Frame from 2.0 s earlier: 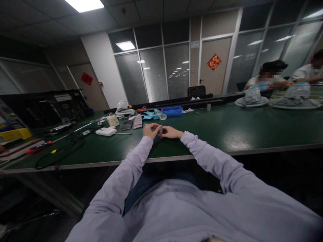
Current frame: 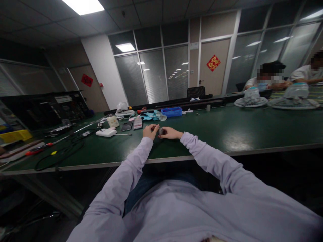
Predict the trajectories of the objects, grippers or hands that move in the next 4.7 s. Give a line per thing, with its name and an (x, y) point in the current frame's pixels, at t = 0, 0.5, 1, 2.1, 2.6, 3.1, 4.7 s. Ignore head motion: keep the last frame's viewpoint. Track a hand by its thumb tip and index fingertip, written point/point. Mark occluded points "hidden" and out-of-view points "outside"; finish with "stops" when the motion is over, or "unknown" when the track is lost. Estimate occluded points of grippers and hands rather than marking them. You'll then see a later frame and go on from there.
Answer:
left hand: (158, 127)/(156, 126) (154, 133)/(152, 132) (155, 133)/(154, 131) (153, 133)/(152, 131) (156, 128)/(155, 126) (161, 127)/(161, 125) (163, 127)/(163, 125)

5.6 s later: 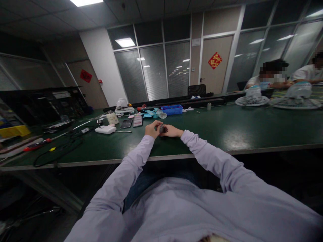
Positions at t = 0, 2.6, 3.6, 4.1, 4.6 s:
left hand: (162, 125)/(161, 123) (157, 123)/(155, 122) (157, 131)/(155, 129) (156, 130)/(155, 128) (159, 123)/(158, 121)

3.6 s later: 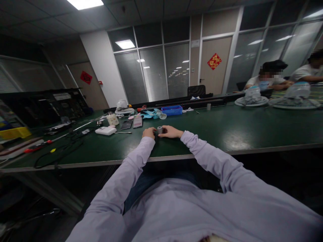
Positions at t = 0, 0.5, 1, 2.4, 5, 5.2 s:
left hand: (157, 132)/(156, 130) (157, 131)/(155, 129) (159, 124)/(158, 122) (161, 125)/(160, 123) (157, 132)/(155, 130) (156, 133)/(154, 131)

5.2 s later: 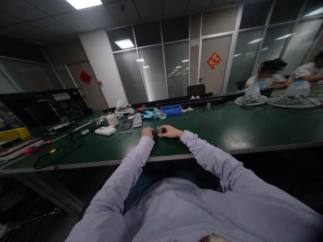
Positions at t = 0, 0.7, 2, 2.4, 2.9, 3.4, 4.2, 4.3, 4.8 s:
small gray cylindrical motor: (159, 130) (159, 130) (160, 130) (160, 130) (160, 130) (160, 130) (159, 128) (159, 128) (161, 123)
left hand: (155, 132)/(154, 130) (156, 127)/(155, 125) (160, 125)/(159, 124) (159, 125)/(158, 124) (159, 125)/(157, 124) (159, 125)/(157, 123) (152, 133)/(151, 133) (152, 134)/(150, 134) (158, 127)/(157, 129)

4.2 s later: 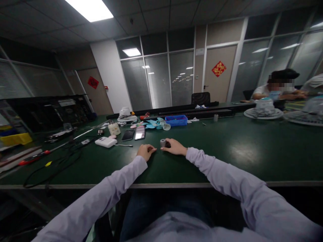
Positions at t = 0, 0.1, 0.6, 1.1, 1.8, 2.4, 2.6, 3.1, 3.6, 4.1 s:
small gray cylindrical motor: (163, 143) (163, 143) (165, 137) (166, 137) (167, 136) stops
left hand: (156, 148)/(154, 147) (155, 149)/(153, 149) (162, 141)/(161, 142) (165, 137)/(165, 138) (163, 135)/(163, 135) (164, 127)/(165, 127) (164, 128)/(165, 128) (165, 128)/(166, 127) (165, 129)/(165, 128) (162, 134)/(162, 135)
right hand: (162, 148)/(163, 145) (162, 149)/(164, 144) (163, 141)/(165, 138) (164, 140)/(165, 138) (165, 139)/(166, 137) stops

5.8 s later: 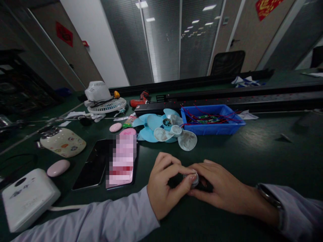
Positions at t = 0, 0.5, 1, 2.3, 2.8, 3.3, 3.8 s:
small gray cylindrical motor: (192, 179) (190, 179) (190, 179) (190, 178) (186, 175) (188, 178) (189, 180)
left hand: (191, 175)/(194, 172) (179, 168)/(180, 168) (179, 172)/(182, 172) (187, 173)/(190, 170) unknown
right hand: (189, 193)/(190, 183) (189, 194)/(187, 181) (188, 193)/(190, 181) (187, 197)/(192, 179) (187, 201)/(189, 176) (187, 200)/(189, 179) (190, 193)/(186, 179)

